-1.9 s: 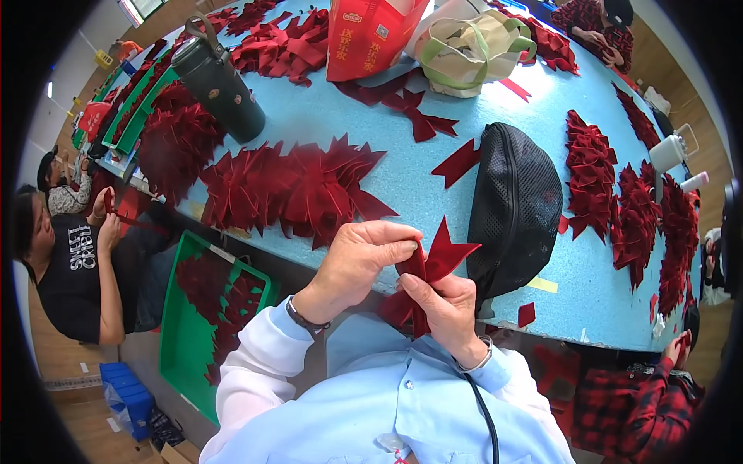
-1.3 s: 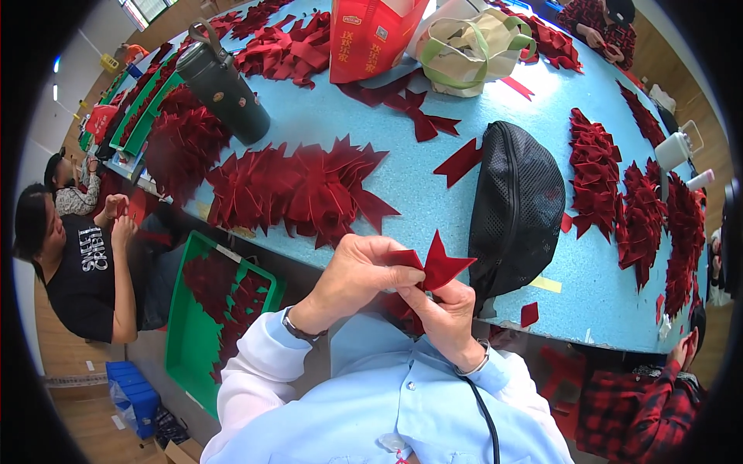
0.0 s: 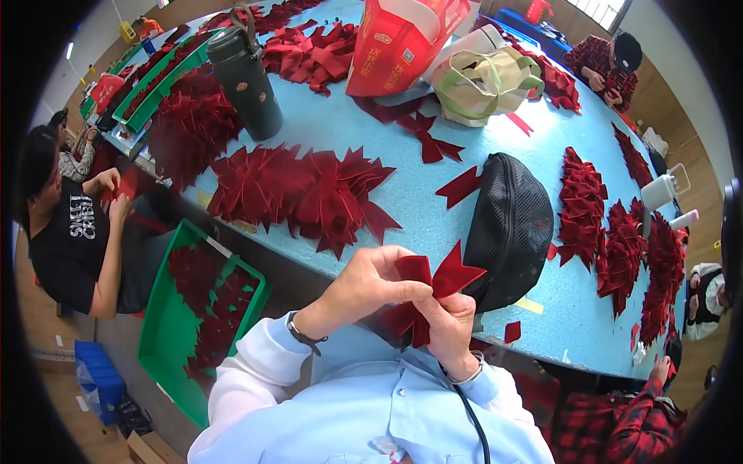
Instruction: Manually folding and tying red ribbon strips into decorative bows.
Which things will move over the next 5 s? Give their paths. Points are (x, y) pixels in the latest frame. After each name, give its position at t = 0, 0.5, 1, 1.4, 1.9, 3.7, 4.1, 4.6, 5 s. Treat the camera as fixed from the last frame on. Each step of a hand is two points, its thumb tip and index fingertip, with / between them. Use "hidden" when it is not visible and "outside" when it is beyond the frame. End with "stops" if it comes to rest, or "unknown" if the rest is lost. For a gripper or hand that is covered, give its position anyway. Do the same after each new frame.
red velvet ribbon bow: (430, 295) (422, 292) (428, 290) (436, 302) (400, 293) (418, 294) (453, 318) (456, 318) (466, 310)
left hand: (421, 279)/(422, 263) (414, 276)/(419, 270) (412, 266)/(420, 242) (439, 284)/(441, 280) (389, 273)/(395, 267) (394, 307)/(392, 301) (435, 319)/(433, 307) (446, 307)/(449, 294) (389, 250)/(391, 237)
right hand: (420, 292)/(412, 289) (415, 293)/(405, 291) (422, 289)/(417, 285) (428, 296)/(426, 299) (397, 294)/(397, 285) (409, 314)/(411, 304) (430, 321)/(431, 309) (442, 318)/(440, 302) (442, 317)/(441, 307)

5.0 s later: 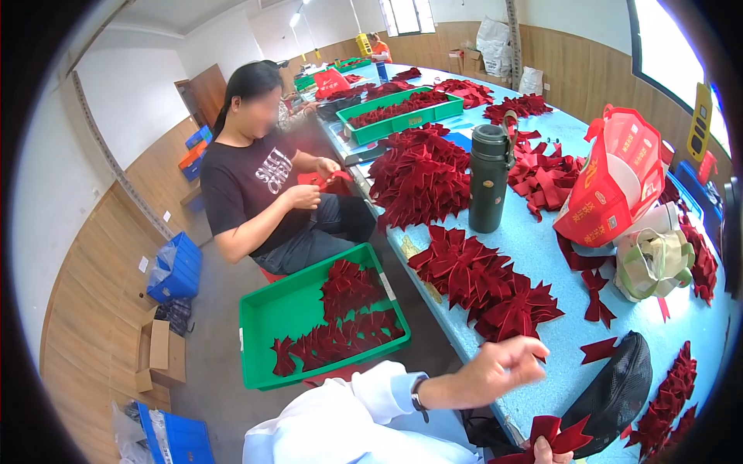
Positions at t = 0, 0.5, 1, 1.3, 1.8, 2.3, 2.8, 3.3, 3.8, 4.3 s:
red velvet ribbon bow: (546, 444) (535, 442) (540, 435) (542, 436) (544, 434) (541, 433) (542, 430) (547, 416) (536, 408) (535, 404)
left hand: (537, 374)/(542, 365) (540, 429)/(539, 431) (542, 417)/(543, 422) (541, 385)/(544, 388) (548, 422)/(547, 418) (545, 420)/(539, 427) (544, 418)/(545, 416) (539, 412)/(533, 417) (525, 395)/(524, 397) (526, 391)/(524, 397)
right hand: (527, 441)/(531, 433) (524, 435)/(527, 431) (527, 431)/(531, 424) (527, 435)/(534, 427) (533, 427)/(538, 421) (530, 426)/(531, 422) (532, 427)/(532, 422) (525, 427)/(527, 420) (520, 415)/(521, 408) (520, 408)/(520, 405)

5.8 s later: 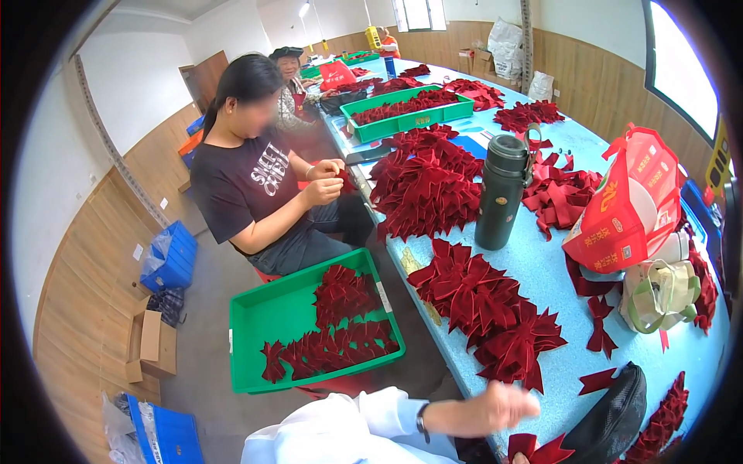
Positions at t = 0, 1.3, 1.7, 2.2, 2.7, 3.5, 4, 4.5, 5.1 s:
red velvet ribbon bow: (533, 455) outside outside outside (532, 448) (533, 438) (537, 428) (528, 443) (534, 439)
left hand: (533, 414)/(529, 415) (520, 388)/(522, 387) outside/(538, 459) (532, 430)/(528, 433) (516, 438)/(515, 438) (520, 443)/(519, 444) (513, 439)/(517, 436) (508, 451)/(519, 441) (513, 423)/(509, 425)
right hand: (517, 455)/(522, 445) outside outside/(530, 463) (511, 461)/(512, 452) (549, 438)/(540, 431) unknown

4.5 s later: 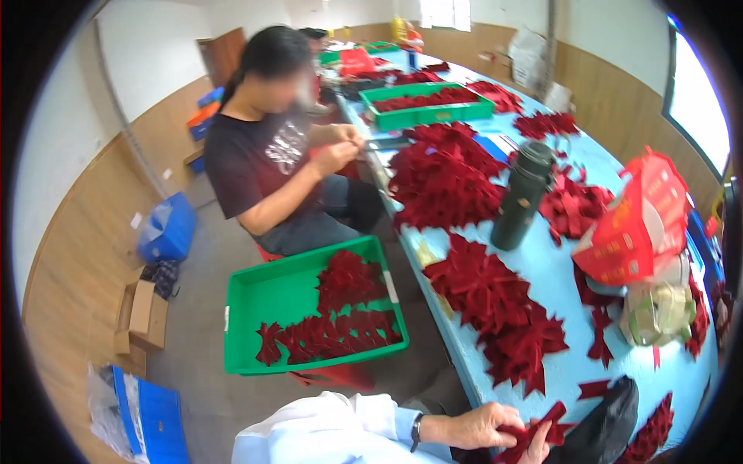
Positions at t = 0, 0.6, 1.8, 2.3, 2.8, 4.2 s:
red velvet ribbon bow: (532, 435) (538, 431) (541, 425) (552, 421) stops
left hand: (514, 442)/(524, 433) (520, 414)/(514, 417) (517, 437)/(521, 432) (497, 438)/(505, 436) (524, 436)/(534, 426) (533, 408)/(529, 413)
right hand: (540, 426)/(535, 421) (553, 429)/(545, 418) (554, 426)/(554, 414) (565, 421)/(565, 410) (564, 425)/(564, 412) (564, 428)/(568, 413)

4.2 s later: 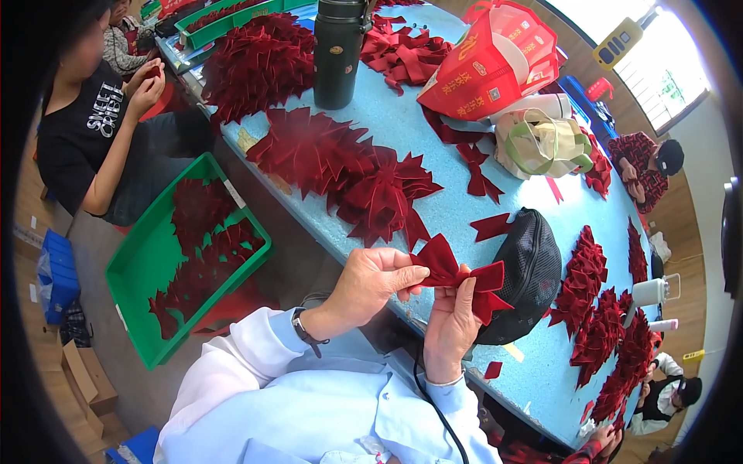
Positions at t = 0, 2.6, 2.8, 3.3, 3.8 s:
left hand: (423, 269)/(422, 276) (417, 275)/(419, 273) (422, 282)/(425, 278) (404, 263)/(407, 261) (433, 290)/(434, 282)

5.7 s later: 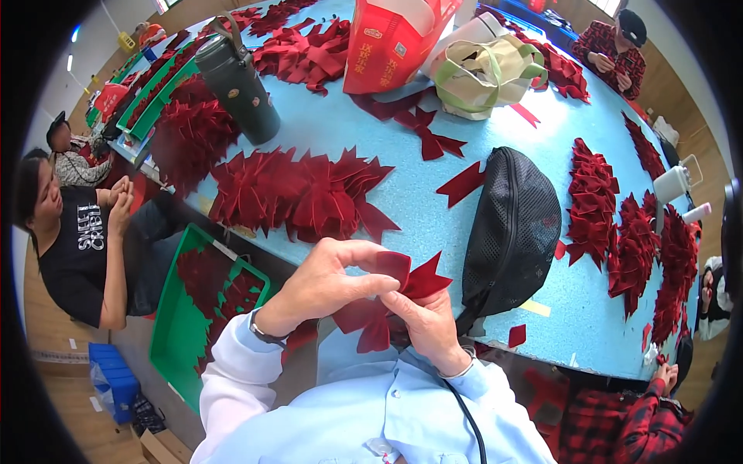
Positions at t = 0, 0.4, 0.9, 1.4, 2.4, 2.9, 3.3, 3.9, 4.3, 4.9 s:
red velvet ribbon bow: (389, 302) (385, 299) (394, 282) (381, 277) (386, 275) (385, 275) (385, 279) (385, 279) (386, 281) (412, 261)
left hand: (386, 275)/(391, 259) (377, 251)/(382, 246) (359, 288)/(365, 275) (366, 313)/(370, 285) (372, 316)/(379, 287) (373, 317)/(377, 291) (373, 322)/(376, 298) (378, 322)/(380, 290) (376, 320)/(378, 292) (368, 321)/(371, 300)
right hand: (393, 290)/(388, 274) (390, 290)/(384, 275) (403, 275)/(402, 266) (392, 271)/(393, 263) (397, 269)/(395, 262) (397, 268)/(396, 262) (397, 271)/(394, 265) (397, 266)/(392, 265) (398, 269)/(392, 265) (425, 257)/(428, 245)

